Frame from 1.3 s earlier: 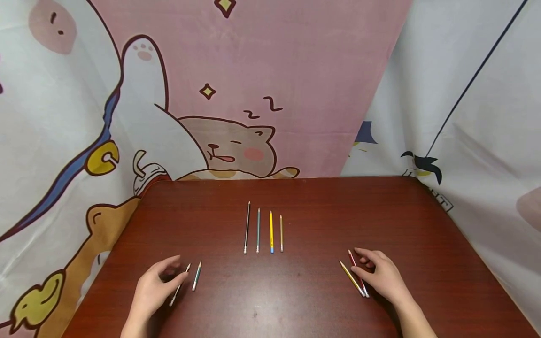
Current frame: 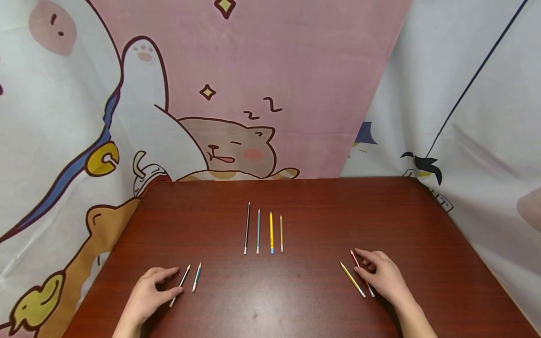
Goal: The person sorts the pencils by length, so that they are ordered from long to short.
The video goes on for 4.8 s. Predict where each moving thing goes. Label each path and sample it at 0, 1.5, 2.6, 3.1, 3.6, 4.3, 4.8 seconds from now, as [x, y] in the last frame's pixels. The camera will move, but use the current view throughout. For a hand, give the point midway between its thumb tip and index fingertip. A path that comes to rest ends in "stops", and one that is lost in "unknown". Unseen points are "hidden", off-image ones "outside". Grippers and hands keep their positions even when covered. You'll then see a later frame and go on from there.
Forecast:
short black pencil: [180, 285] [176, 278] [172, 273] [178, 269] [194, 264] [217, 259] [236, 255]
red pencil: [361, 271] [370, 269] [372, 268] [359, 259] [337, 253] [312, 247] [301, 241]
left hand: [186, 281] [181, 280] [179, 273] [185, 268] [200, 263] [223, 257] [243, 254]
right hand: [362, 261] [371, 265] [374, 260] [364, 251] [342, 244] [316, 240] [306, 234]

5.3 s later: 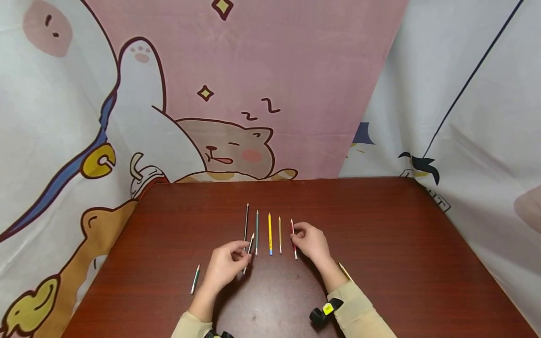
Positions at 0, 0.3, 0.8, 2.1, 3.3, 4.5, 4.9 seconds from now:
short black pencil: [249, 253] [254, 252] [261, 253] [274, 249] [275, 253] [281, 259] [282, 260]
left hand: [255, 253] [260, 252] [268, 251] [279, 248] [281, 251] [288, 257] [289, 258]
right hand: [299, 233] [298, 232] [296, 231] [296, 230] [327, 240] [354, 257] [352, 263]

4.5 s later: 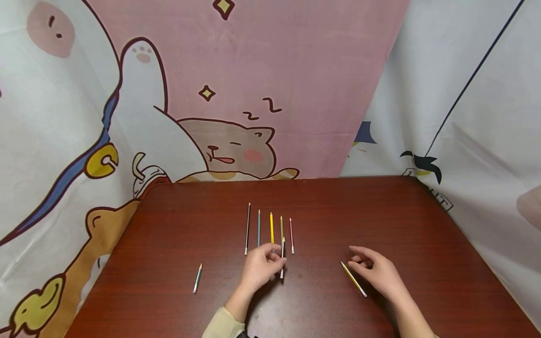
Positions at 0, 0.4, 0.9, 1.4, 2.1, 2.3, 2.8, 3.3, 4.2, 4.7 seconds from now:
short black pencil: [282, 258] [284, 259] [285, 260] [286, 259] [292, 257] [292, 256] [292, 252] [292, 251] [297, 246] [304, 242]
short yellow pencil: [353, 279] [353, 279] [353, 277] [349, 269] [324, 252] [319, 247] [308, 240] [304, 238] stops
left hand: [289, 256] [291, 257] [292, 259] [293, 258] [299, 255] [300, 255] [298, 251] [298, 249] [304, 245] [311, 240]
right hand: [356, 256] [354, 262] [352, 270] [353, 265] [329, 245] [324, 241] [315, 235] [310, 233] [315, 236] [330, 242]

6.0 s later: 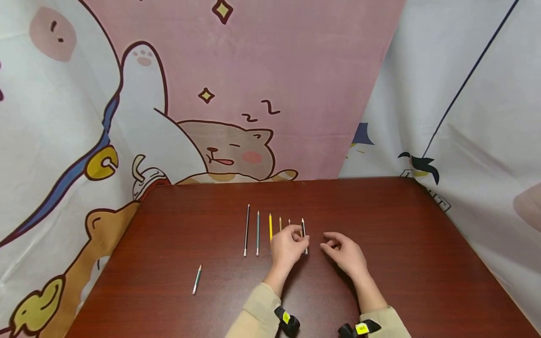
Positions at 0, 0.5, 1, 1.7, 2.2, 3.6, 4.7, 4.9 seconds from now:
short yellow pencil: hidden [301, 238] [304, 238] [311, 239] stops
left hand: [311, 234] [303, 234] [304, 235] [308, 236] [308, 237] [283, 247] [227, 262] [220, 263]
right hand: [330, 240] [310, 236] [311, 237] [317, 238] [319, 238] [320, 239] [328, 243] [330, 243]

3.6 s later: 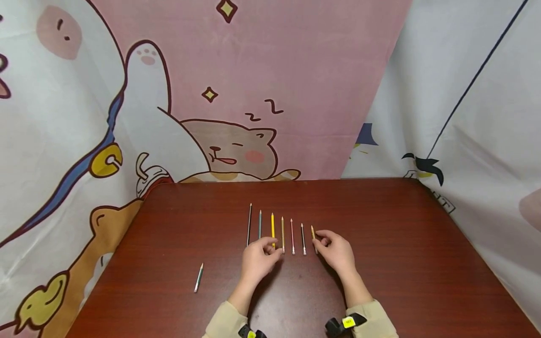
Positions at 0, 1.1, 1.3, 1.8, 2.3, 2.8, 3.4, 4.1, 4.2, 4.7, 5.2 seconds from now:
short green pencil: [199, 278] hidden hidden [194, 276] [195, 278] [197, 277] [206, 270] [247, 255] [254, 253] [283, 246] [305, 244]
left hand: [285, 247] [229, 260] [222, 261] [204, 264] [202, 275] [203, 276] [210, 273] [253, 258] [259, 255] [289, 249] [312, 246]
right hand: [322, 239] [330, 243] [332, 244] [332, 245] [337, 247] [343, 249] [350, 252] [357, 254] [359, 254] [364, 255] [371, 257]

